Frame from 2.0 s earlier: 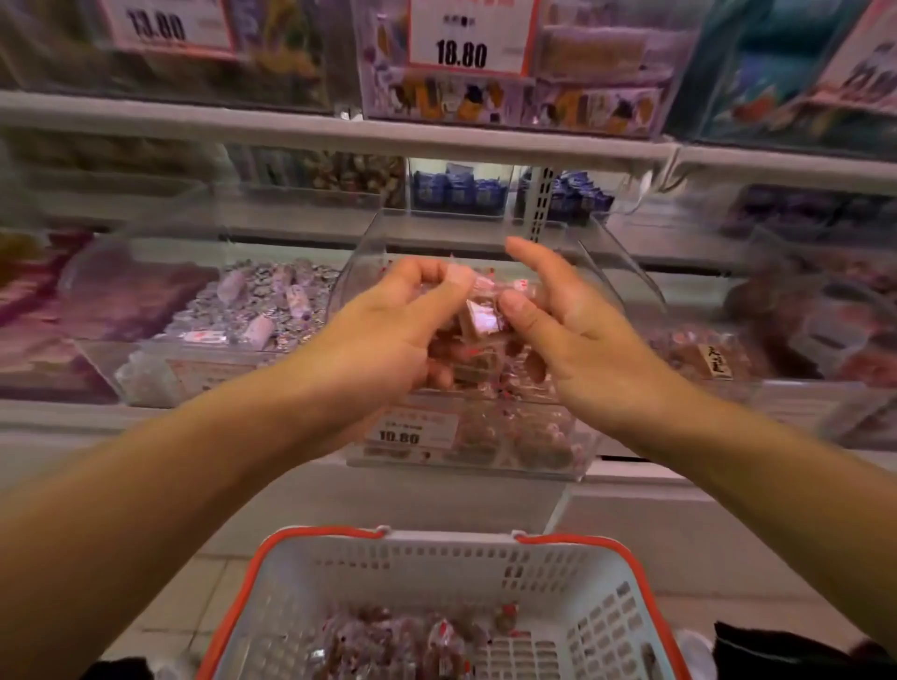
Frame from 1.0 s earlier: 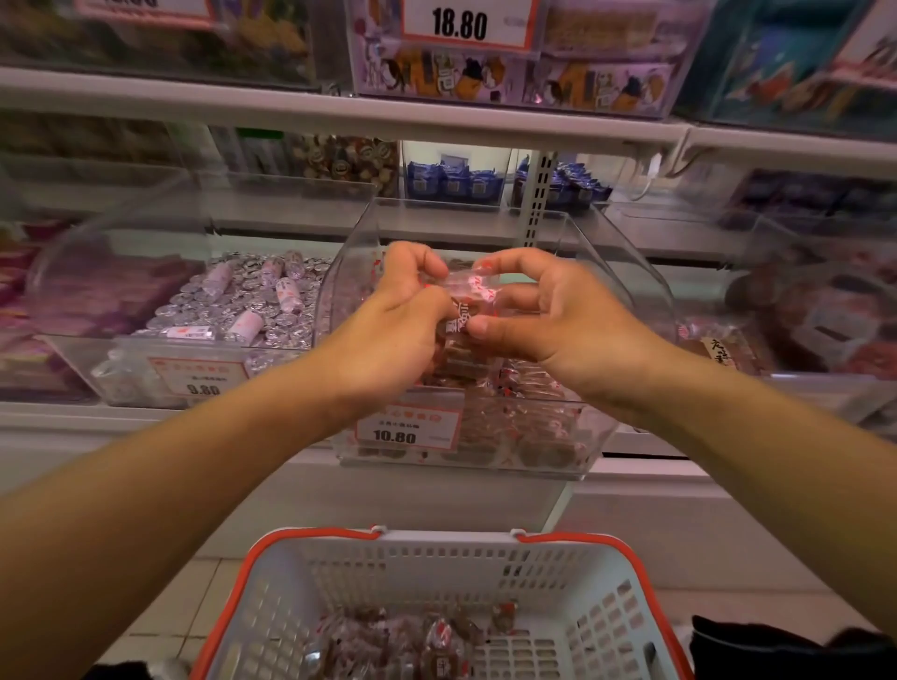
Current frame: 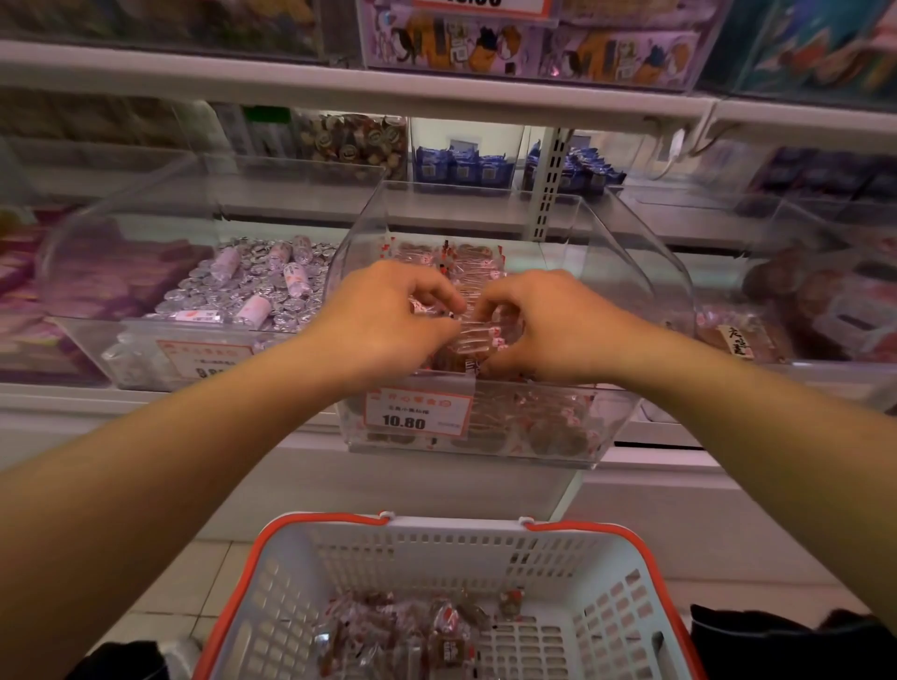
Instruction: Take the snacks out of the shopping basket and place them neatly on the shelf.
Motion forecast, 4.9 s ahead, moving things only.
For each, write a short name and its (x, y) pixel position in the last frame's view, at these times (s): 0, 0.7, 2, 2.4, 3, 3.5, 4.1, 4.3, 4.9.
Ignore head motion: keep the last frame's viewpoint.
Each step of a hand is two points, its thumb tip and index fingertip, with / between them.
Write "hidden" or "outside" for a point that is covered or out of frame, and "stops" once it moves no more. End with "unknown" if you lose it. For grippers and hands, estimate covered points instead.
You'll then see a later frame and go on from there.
bunch of clear-wrapped brown snacks: hidden hidden hidden hidden (432, 679) (437, 670) (437, 645) (440, 646) (511, 440)
left hand: (464, 318)/(472, 302) (464, 341)/(466, 330) (376, 673)/(346, 608) (389, 657)/(358, 631) outside outside/(402, 675) (406, 656)/(408, 653) (405, 645)/(415, 637) (513, 388)/(546, 383)
right hand: (477, 370)/(476, 333) (474, 359)/(485, 347) outside/(440, 598) outside/(435, 622) outside/(452, 665) (449, 628)/(459, 659) (462, 628)/(462, 641) (474, 642)/(468, 627) (544, 459)/(535, 374)

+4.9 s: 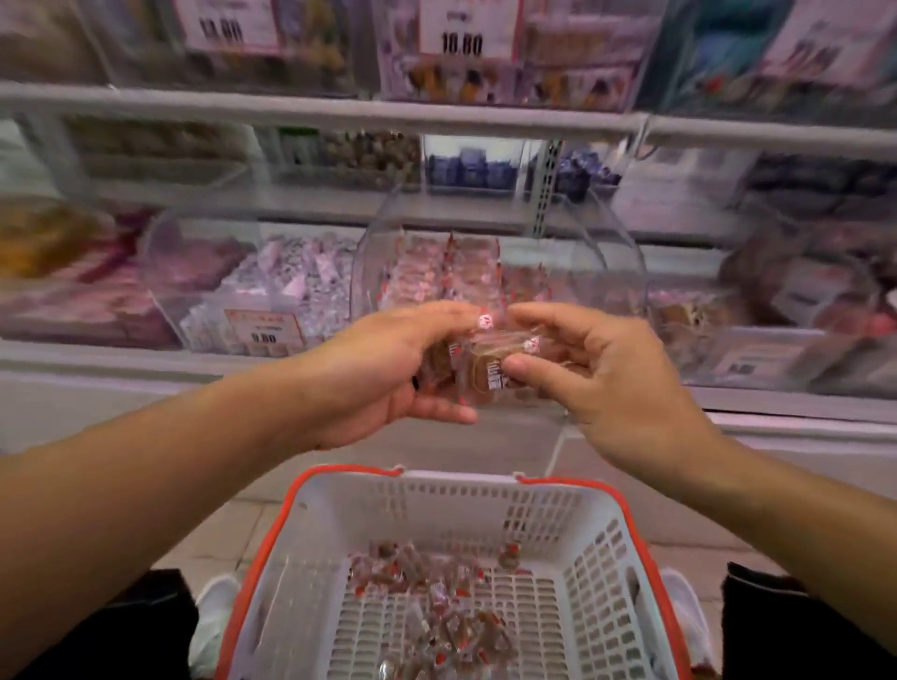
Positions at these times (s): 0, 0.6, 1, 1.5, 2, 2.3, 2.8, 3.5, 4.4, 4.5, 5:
bunch of clear-wrapped brown snacks: (484, 365) (469, 259) (489, 260) (516, 297) (480, 319) (474, 327) stops
left hand: (482, 324)/(509, 327) (458, 199)/(471, 226) (466, 214)/(469, 230) (458, 255)/(461, 276) (463, 302)/(467, 312) (463, 319)/(472, 313) (466, 308)/(446, 333) (460, 319)/(477, 277) (459, 321)/(466, 290) (461, 298)/(454, 292) (413, 601)/(416, 570)
right hand: (501, 369)/(497, 315) (468, 258)/(476, 206) (472, 268)/(470, 229) (509, 318)/(507, 296) (481, 336)/(473, 309) (487, 341)/(476, 326) (485, 343)/(500, 331) (489, 302)/(499, 328) (471, 257)/(470, 288) (490, 247)/(483, 273) outside/(512, 585)

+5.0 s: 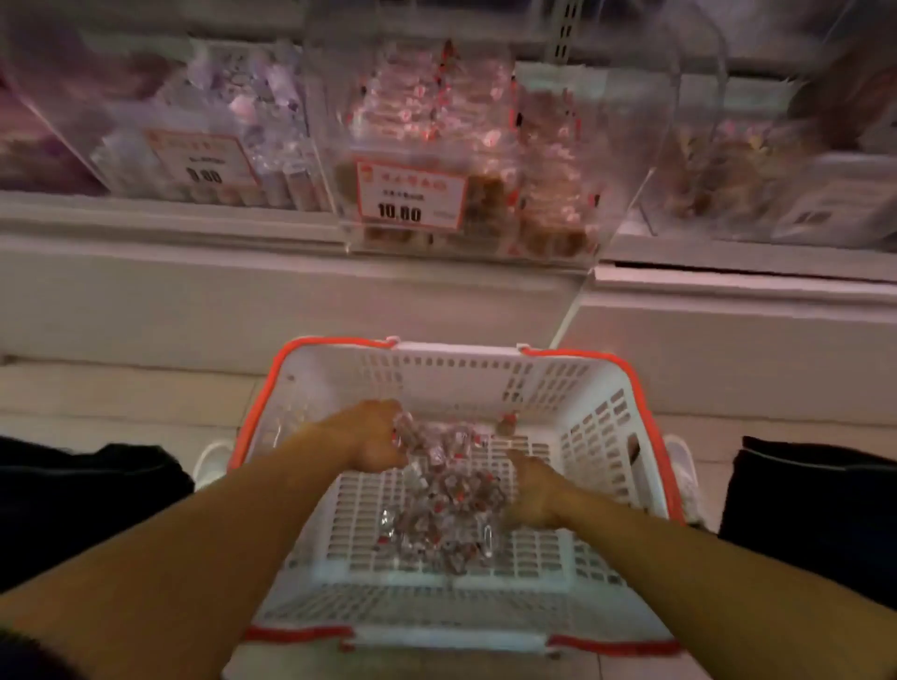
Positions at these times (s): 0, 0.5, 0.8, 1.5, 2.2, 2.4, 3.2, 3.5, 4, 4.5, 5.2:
bunch of clear-wrapped brown snacks: hidden hidden (445, 514) (455, 467) (488, 252) (508, 212) (528, 165) (575, 155) (551, 22) (545, 52) (545, 59)
left hand: (410, 459)/(413, 432) (444, 519)/(388, 497) (438, 519)/(424, 524) (438, 463)/(433, 469) (476, 228)/(522, 278) (503, 177)/(525, 239) (582, 171)/(577, 205) (619, 76)/(589, 163) (496, 74)/(501, 27) (487, 108)/(488, 81) (488, 110)/(489, 77)
right hand: (489, 526)/(509, 445) (448, 550)/(503, 466) (442, 484)/(479, 464) (480, 466)/(483, 442) (544, 291)/(523, 248) (550, 269)/(526, 220) (549, 205)/(512, 61) (563, 198)/(546, 115) (550, 53)/(573, 26) (547, 68)/(551, 40) (577, 64)/(577, 31)

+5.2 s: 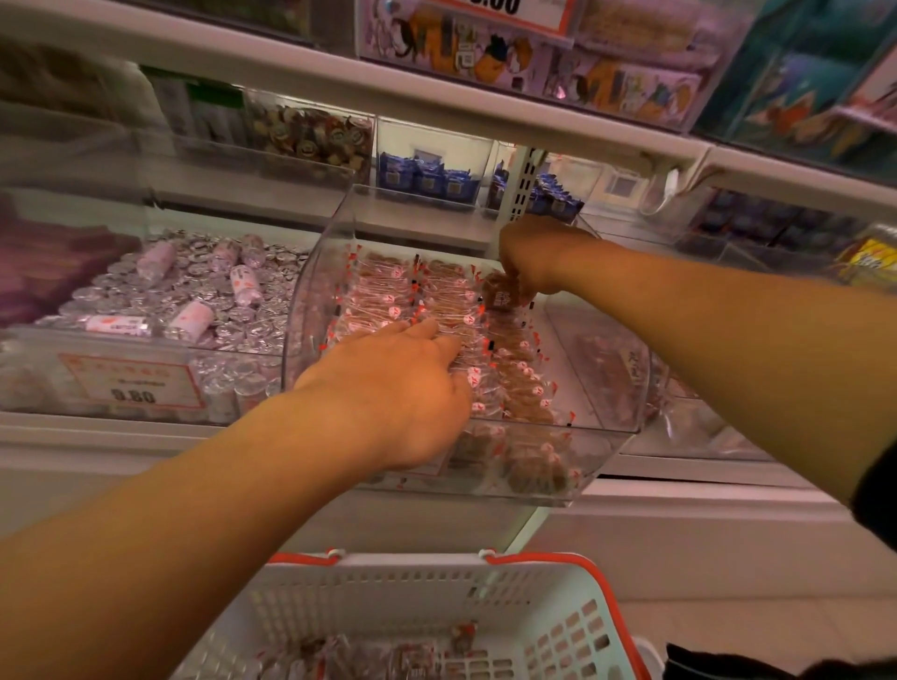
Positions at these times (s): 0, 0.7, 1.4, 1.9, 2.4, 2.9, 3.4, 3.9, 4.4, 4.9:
bunch of clear-wrapped brown snacks: hidden hidden hidden hidden hidden outside outside outside outside (523, 534)
left hand: (468, 366)/(463, 323) (467, 361)/(459, 340) (353, 670)/(353, 638) outside/(293, 648) outside/(295, 649) outside outside outside (432, 646)/outside (525, 569)/(535, 543)
right hand: (528, 294)/(530, 276) (518, 288)/(511, 282) (429, 663)/(427, 645) outside/(437, 651) outside outside outside outside outside/(452, 672) (648, 526)/(529, 434)

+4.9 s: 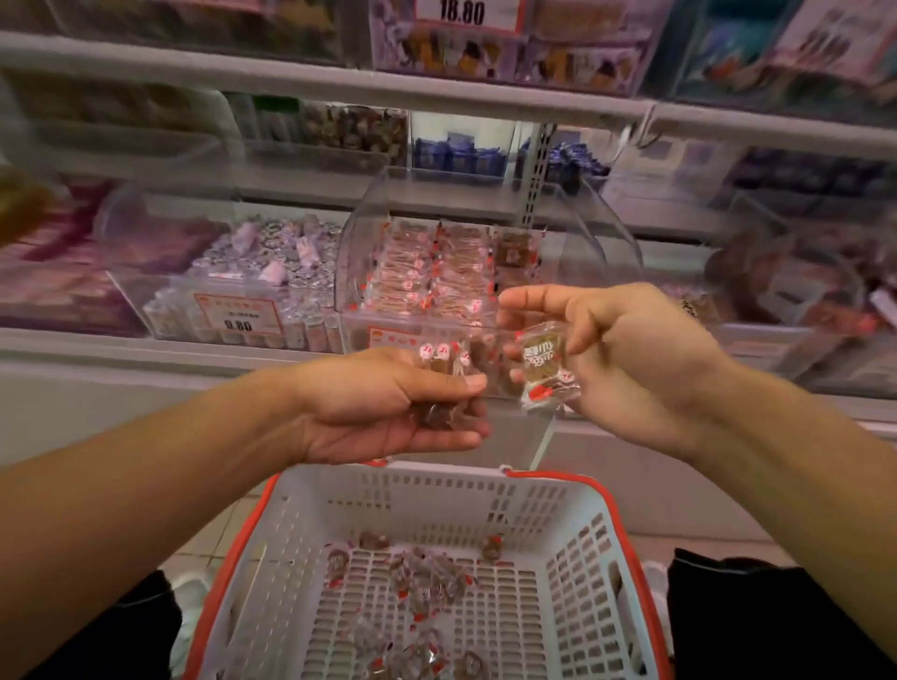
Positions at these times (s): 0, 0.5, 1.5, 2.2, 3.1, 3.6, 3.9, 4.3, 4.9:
bunch of clear-wrapped brown snacks: (484, 376) (493, 350) (479, 357) (499, 256) (510, 251) (515, 257) (513, 256) (516, 260) (517, 268)
left hand: (479, 389)/(500, 395) (508, 356)/(532, 352) (520, 384)/(529, 387) (469, 213)/(475, 226) (447, 292)/(445, 295) (449, 292)/(448, 292) (449, 293)/(449, 293) (448, 294)/(446, 298) (457, 292)/(439, 305)
right hand: (559, 362)/(487, 314) (538, 388)/(495, 312) (481, 396)/(453, 296) (481, 293)/(493, 265) (513, 268)/(511, 242) (553, 263)/(534, 239) (521, 277)/(529, 244) (535, 253)/(520, 244) (502, 230)/(493, 201)

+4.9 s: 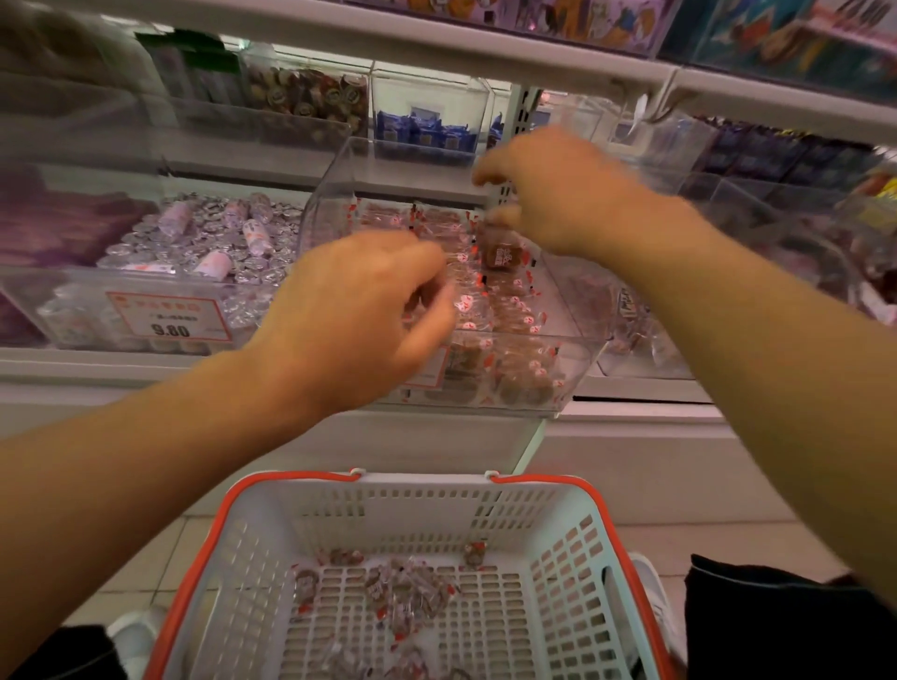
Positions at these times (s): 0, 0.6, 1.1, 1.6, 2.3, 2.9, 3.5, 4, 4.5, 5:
bunch of clear-wrapped brown snacks: hidden outside outside outside outside outside (468, 528) (498, 480) (484, 439) (478, 415)
left hand: (455, 287)/(432, 303) outside/(306, 638) outside/(341, 655) outside outside outside (457, 463)/(456, 521) (516, 501)/(517, 507) (498, 485)/(499, 459) (490, 408)/(518, 430)
right hand: (494, 210)/(482, 176) outside/(443, 597) outside/(404, 655) outside outside (480, 678)/(490, 661) (489, 532)/(501, 507) (501, 462)/(504, 443) (505, 387)/(508, 391) (503, 388)/(500, 385)

